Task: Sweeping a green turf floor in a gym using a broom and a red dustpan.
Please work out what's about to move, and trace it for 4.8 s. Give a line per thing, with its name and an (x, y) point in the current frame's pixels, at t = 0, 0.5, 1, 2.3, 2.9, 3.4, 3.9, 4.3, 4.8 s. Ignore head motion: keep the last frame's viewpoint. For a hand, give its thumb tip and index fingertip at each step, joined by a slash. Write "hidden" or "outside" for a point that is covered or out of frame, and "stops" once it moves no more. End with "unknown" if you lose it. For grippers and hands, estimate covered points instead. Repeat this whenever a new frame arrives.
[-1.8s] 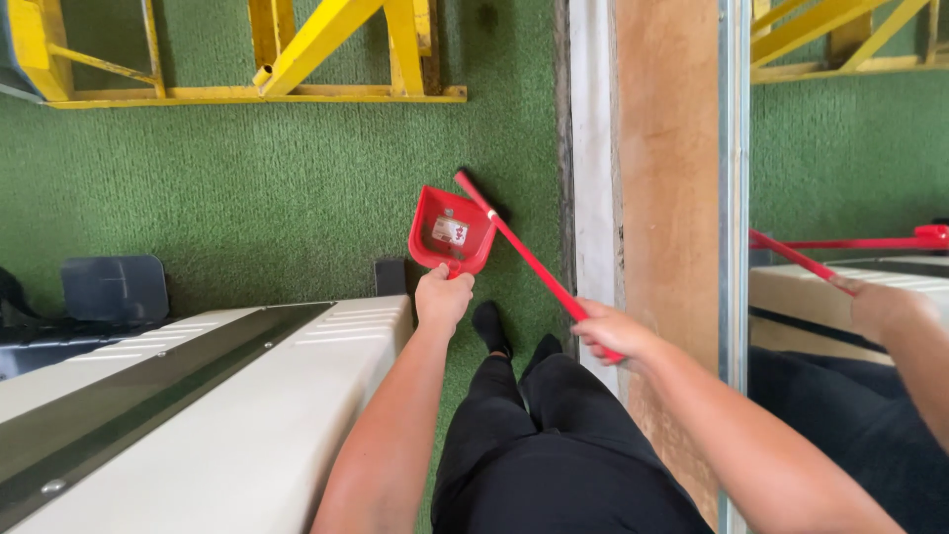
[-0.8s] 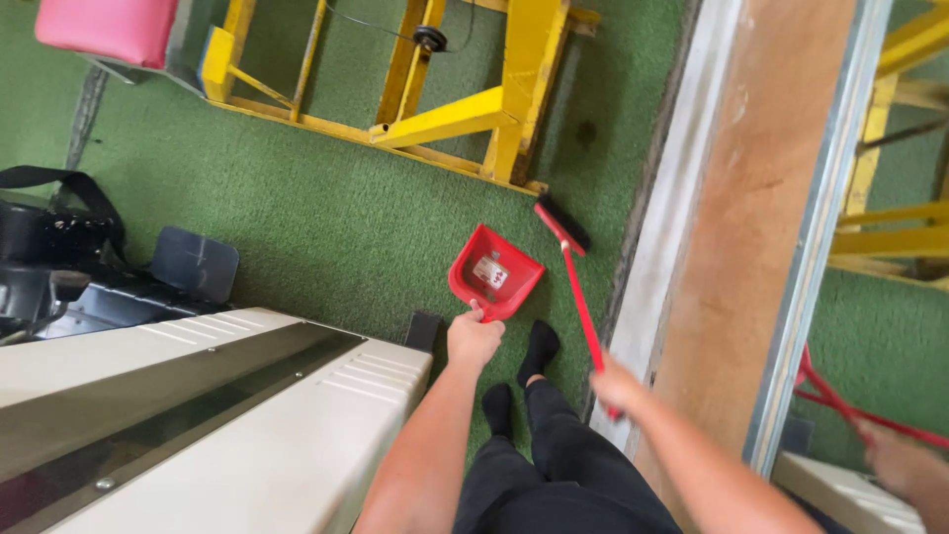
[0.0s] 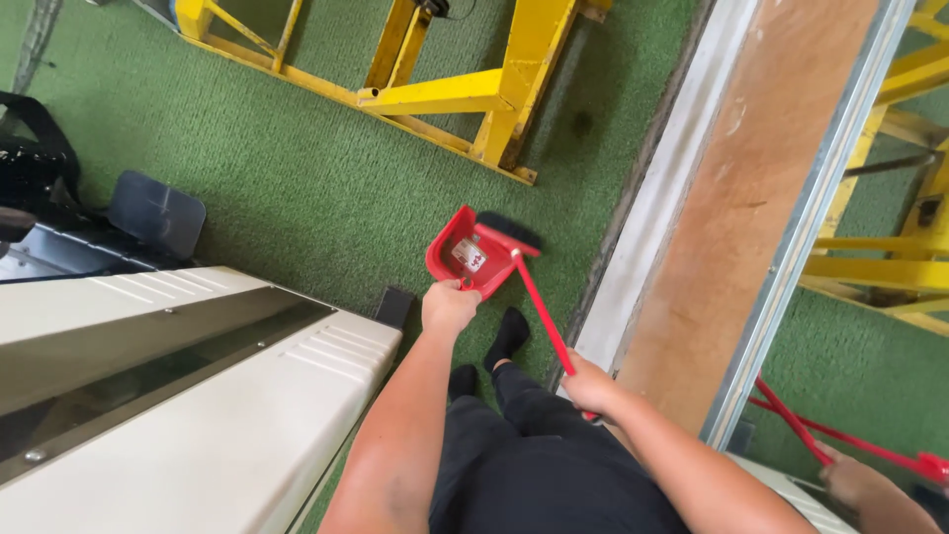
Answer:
red long-handled dustpan: (470, 257) (441, 261) (377, 226) (346, 192) (348, 196) (333, 206) (273, 235) (263, 232) (259, 236)
red broom with black bristles: (540, 309) (547, 235) (537, 255) (479, 262) (549, 261) (459, 246) (393, 137) (378, 157) (331, 133)
left hand: (473, 295)/(470, 292) (405, 314)/(403, 304) (360, 260)/(361, 257) (345, 223)/(348, 223) (349, 223)/(352, 224) (306, 263)/(314, 247) (265, 280)/(263, 273) (286, 292)/(281, 287) (287, 276)/(281, 271)
right hand: (569, 375)/(571, 343) (580, 278)/(576, 272) (581, 300)/(579, 297) (487, 291)/(495, 291) (560, 284)/(574, 290) (493, 288)/(490, 267) (433, 153)/(435, 140) (421, 186)/(411, 160) (386, 139)/(374, 120)

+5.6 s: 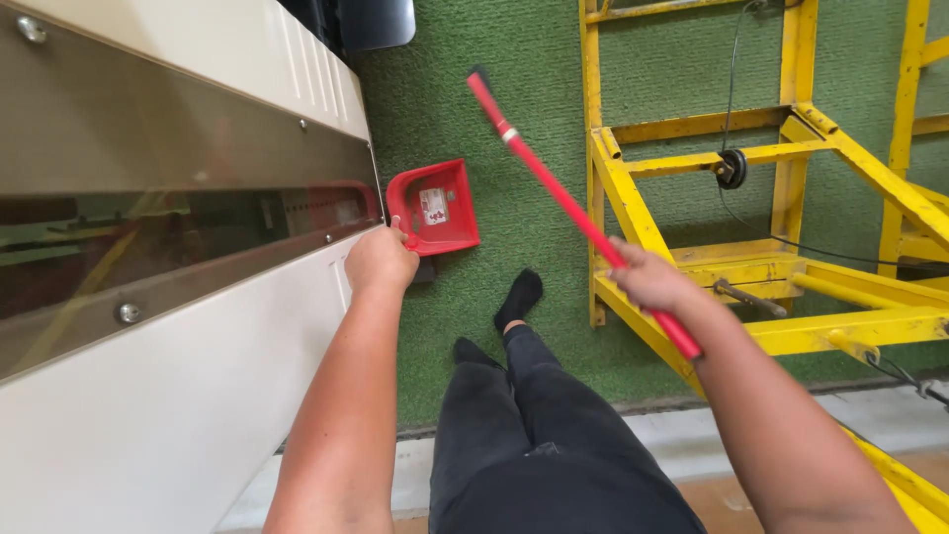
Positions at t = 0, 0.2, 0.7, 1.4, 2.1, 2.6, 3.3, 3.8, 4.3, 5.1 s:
red long-handled dustpan: (432, 211) (428, 210) (422, 215) (414, 231) (443, 162) (447, 157) (439, 229) (442, 244) (433, 242) (459, 197)
red broom with black bristles: (577, 212) (580, 176) (553, 253) (521, 259) outside (532, 165) (593, 16) (533, 237) (525, 74) (599, 85)
left hand: (407, 256)/(405, 243) (407, 257)/(405, 243) (401, 253)/(401, 240) (374, 282)/(373, 260) (431, 234)/(425, 228) (435, 220)/(425, 216) (464, 321)/(450, 310) (472, 282)/(474, 284) (470, 302)/(463, 294) (449, 289)/(433, 269)
right hand: (611, 275)/(611, 237) (585, 234)/(597, 202) (581, 324)/(585, 287) (551, 343)/(556, 299) outside (593, 197)/(573, 178) (631, 45)/(646, 63) (614, 249)/(604, 237) (552, 138)/(557, 134) (659, 149)/(659, 125)

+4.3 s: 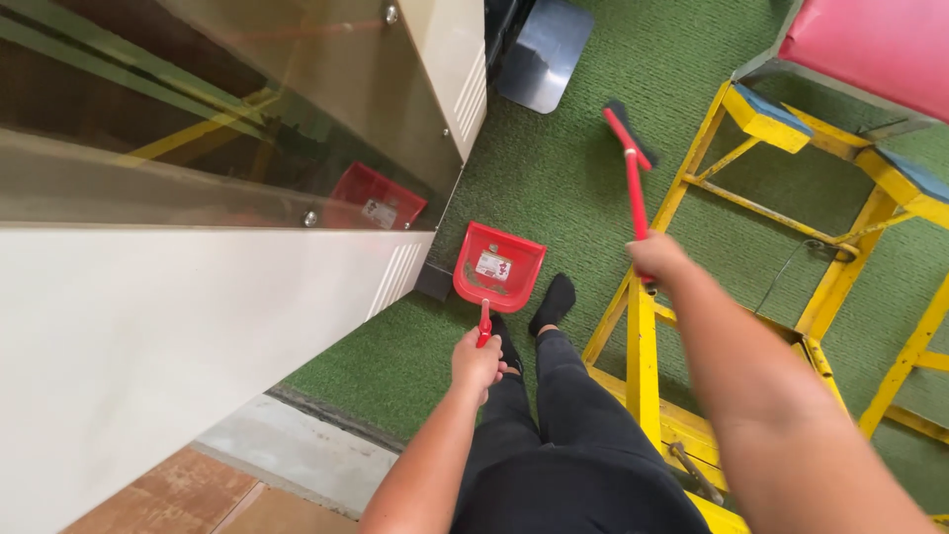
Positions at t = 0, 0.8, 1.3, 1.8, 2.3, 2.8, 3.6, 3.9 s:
red long-handled dustpan: (495, 273) (538, 252) (597, 212) (603, 211) (594, 214) (691, 225) (886, 202) (879, 211)
red broom with black bristles: (636, 193) (692, 236) (646, 254) (728, 191) (629, 287) (743, 293) (914, 333) (878, 294)
left hand: (497, 337)/(492, 327) (491, 318)/(484, 294) (558, 254)/(555, 239) (559, 252)/(552, 232) (541, 246)/(545, 233) (576, 227)/(581, 205) (798, 198)/(792, 182) (823, 198)/(814, 191)
right hand: (629, 250)/(633, 249) (714, 309)/(719, 290) (632, 322)/(641, 304) (726, 275)/(740, 250) (639, 361)/(643, 335) (682, 359)/(709, 347) (841, 343)/(842, 339) (839, 324)/(838, 320)

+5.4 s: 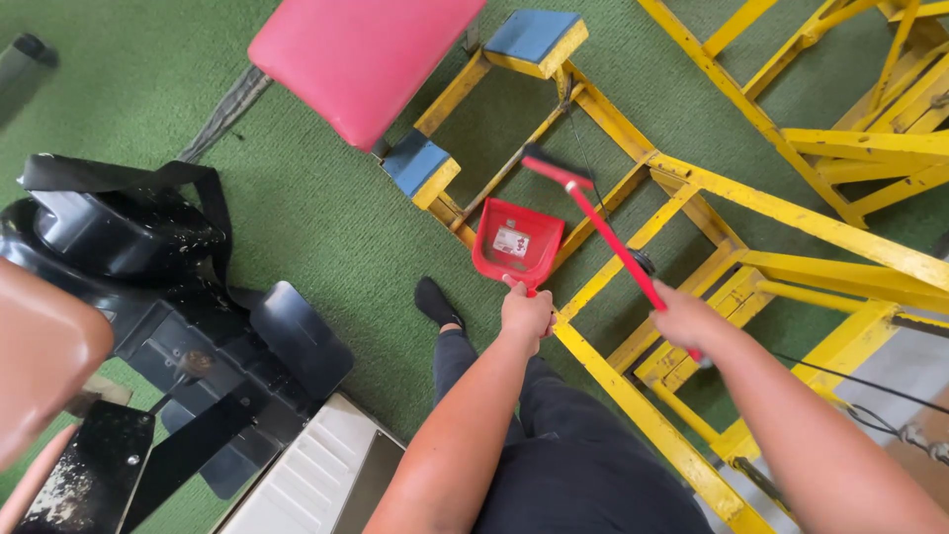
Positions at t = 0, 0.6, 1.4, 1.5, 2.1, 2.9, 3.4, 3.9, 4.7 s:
red long-handled dustpan: (516, 245) (522, 252) (467, 111) (463, 104) (461, 83) (480, 81) (632, 13) outside outside
red broom with black bristles: (614, 243) (619, 280) (538, 124) (540, 113) (542, 110) (596, 167) (839, 124) (864, 146) (837, 99)
left hand: (548, 293)/(540, 288) (509, 319)/(497, 294) (467, 150)/(468, 152) (462, 135)/(462, 138) (466, 101)/(464, 105) (401, 137)/(413, 132) (475, 58)/(493, 49) outside outside
right hand: (653, 315)/(653, 278) (677, 354)/(673, 316) (569, 183)/(578, 157) (561, 169)/(572, 150) (581, 165)/(584, 144) (653, 275)/(658, 226) (874, 258)/(893, 214) (892, 206)/(884, 198) (862, 128)/(847, 137)

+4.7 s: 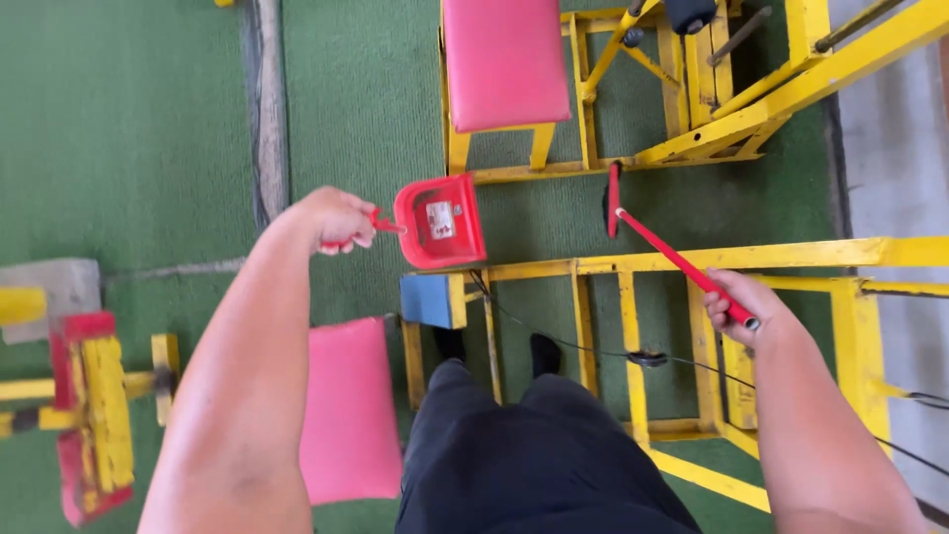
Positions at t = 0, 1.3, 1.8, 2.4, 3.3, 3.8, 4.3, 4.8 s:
red long-handled dustpan: (436, 223) (388, 196) stops
red broom with black bristles: (673, 257) (598, 258) (461, 277) (566, 244) (620, 263) (498, 296) (510, 277) (575, 263)
left hand: (370, 235)/(381, 215) (367, 220)/(374, 212) (360, 222)/(366, 209) (351, 224)/(361, 213) (354, 240)/(361, 226) (373, 238)/(383, 224) (374, 233)/(381, 229) (366, 238)/(374, 227)
right hand: (711, 269)/(708, 280) (609, 311)/(625, 296) (477, 344)/(490, 315) (543, 296)/(559, 287) (638, 334)/(642, 338) (523, 371)/(525, 363) (496, 356)/(500, 353) (565, 325)/(581, 313)

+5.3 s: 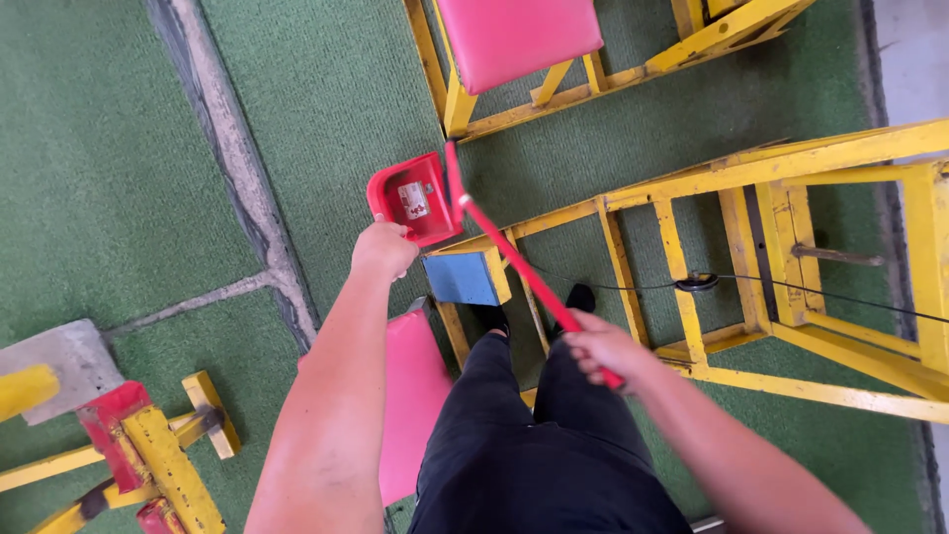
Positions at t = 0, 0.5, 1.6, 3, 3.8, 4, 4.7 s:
red broom with black bristles: (520, 267) (573, 232) (526, 278) (663, 198) (675, 196) (578, 211) (646, 194)
right hand: (568, 340)/(563, 310) (573, 303)/(578, 291) (580, 353)/(578, 314) (662, 269)/(674, 247) (673, 261)/(679, 242) (594, 292)/(603, 252) (650, 249)/(652, 250)

